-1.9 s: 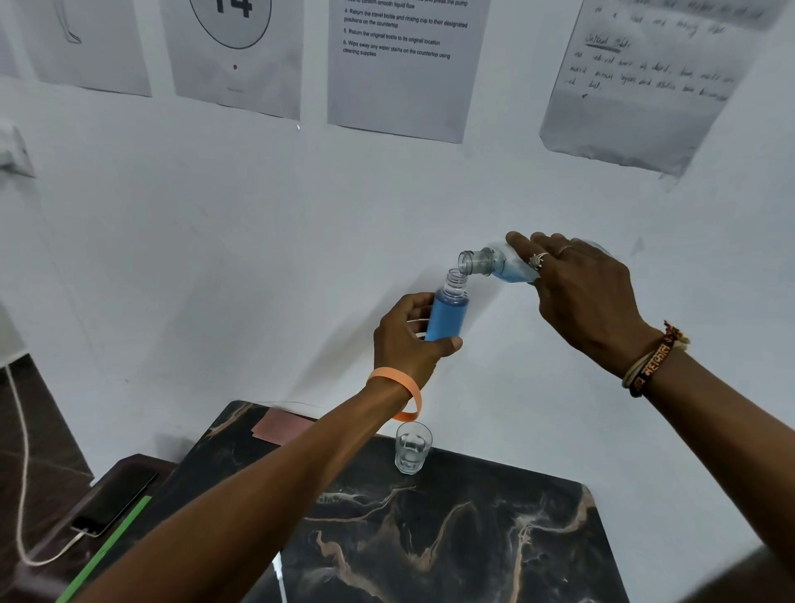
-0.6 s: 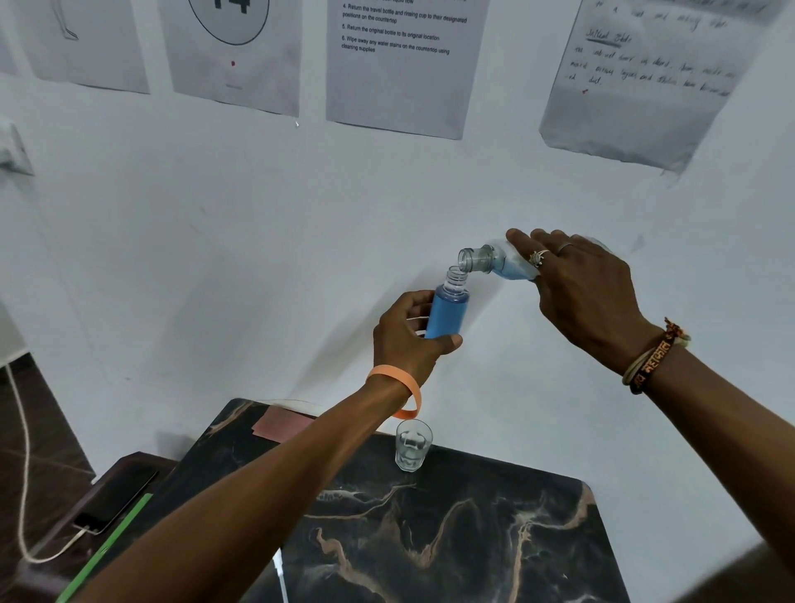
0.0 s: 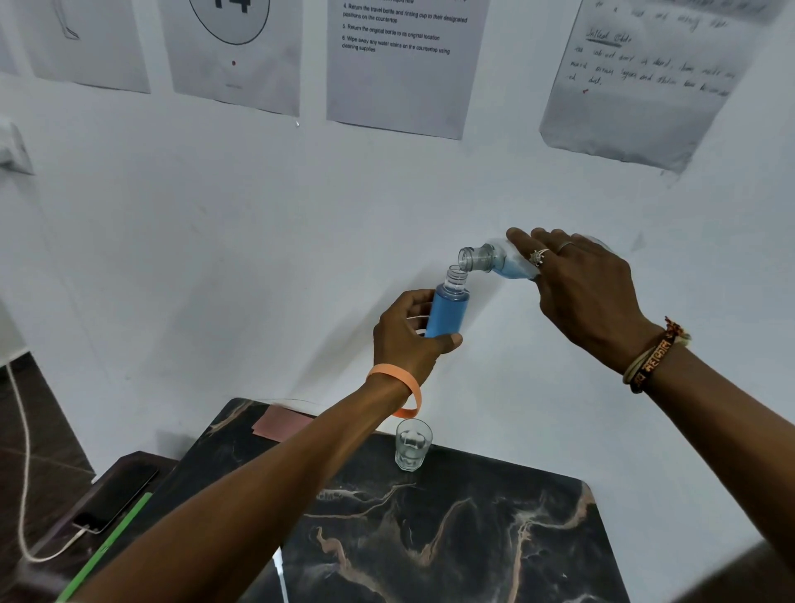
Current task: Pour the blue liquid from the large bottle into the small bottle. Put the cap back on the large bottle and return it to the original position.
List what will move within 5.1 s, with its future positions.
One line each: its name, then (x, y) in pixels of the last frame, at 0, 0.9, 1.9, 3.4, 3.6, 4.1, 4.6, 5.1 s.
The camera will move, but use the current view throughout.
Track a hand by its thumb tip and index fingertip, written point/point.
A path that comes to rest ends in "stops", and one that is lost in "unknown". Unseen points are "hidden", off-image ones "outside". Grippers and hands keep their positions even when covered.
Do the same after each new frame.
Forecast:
large Listerine mouthwash bottle: (515, 260) (458, 381) (356, 520) (499, 578) (502, 585) (500, 591) (504, 583) (505, 579)
small clear travel bottle: (448, 303) (417, 375) (327, 528) (330, 537) stops
white bottle cap: hidden outside outside hidden hidden outside (545, 548) (518, 563)
left hand: (461, 333)/(434, 296) (430, 405)/(410, 360) (335, 544)/(330, 520) (469, 601)/(480, 552) outside/(484, 570) outside/(465, 551) outside/(497, 543) outside/(501, 554)
right hand: (553, 268)/(524, 227) (445, 387)/(463, 357) (345, 541)/(359, 515) (487, 590)/(506, 570) (487, 595)/(509, 575) outside (543, 561)/(541, 536) (531, 588)/(520, 563)

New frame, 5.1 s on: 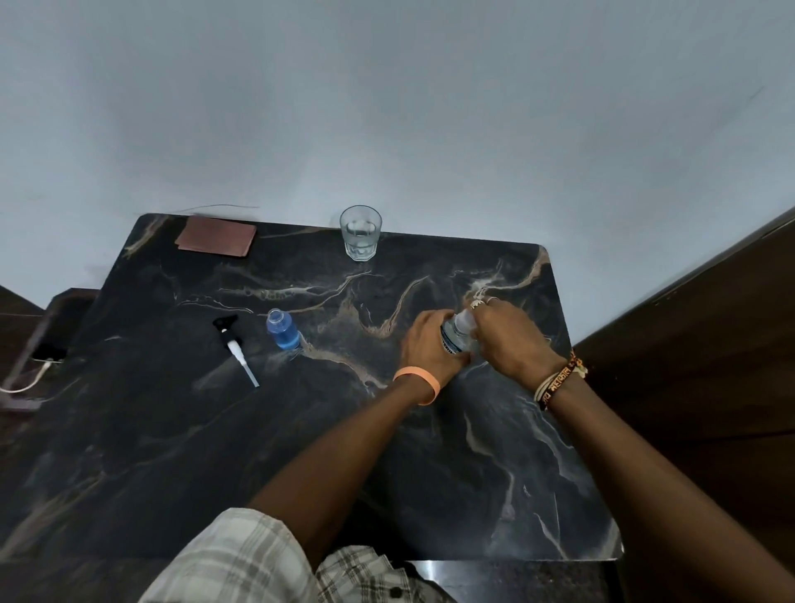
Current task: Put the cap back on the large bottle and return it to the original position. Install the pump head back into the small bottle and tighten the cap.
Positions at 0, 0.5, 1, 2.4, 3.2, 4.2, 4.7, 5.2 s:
black pump head with white tube: (234, 347) (234, 347) (234, 347) (234, 347) (230, 342) (253, 249) (257, 272) (267, 287)
left hand: (472, 357)/(452, 316) (476, 354)/(453, 316) (475, 354)/(451, 316) (199, 357)/(184, 347) (215, 343)/(218, 338) (253, 248)/(246, 229) (256, 272)/(251, 255) (264, 292)/(258, 278)
right hand: (478, 337)/(470, 319) (462, 336)/(461, 290) (458, 330)/(459, 285) (281, 340)/(277, 317) (227, 338)/(231, 329) (254, 257)/(246, 245) (260, 278)/(253, 265) (271, 296)/(262, 287)

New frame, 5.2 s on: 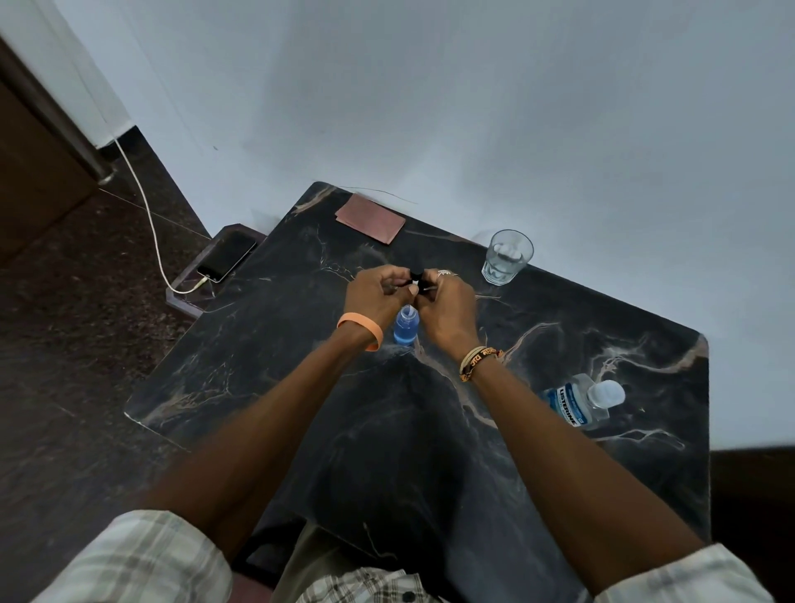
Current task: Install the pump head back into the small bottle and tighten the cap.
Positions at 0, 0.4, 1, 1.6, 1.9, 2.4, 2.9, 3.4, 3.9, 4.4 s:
black pump head with white tube: (416, 285) (411, 296) (408, 308) stops
left hand: (414, 289)/(410, 274) (406, 302)/(408, 287) (404, 318)/(406, 305) (421, 315)/(402, 310) (418, 318)/(412, 302) (421, 317)/(410, 287) (419, 312)/(414, 293) (415, 317)/(411, 300) (417, 318)/(408, 295) (417, 316)/(408, 292)
right hand: (418, 295)/(412, 284) (411, 306)/(408, 291) (412, 325)/(413, 295) (407, 328)/(404, 320) (409, 324)/(406, 312) (409, 321)/(411, 320) (412, 323)/(411, 323) (410, 325)/(409, 319) stops

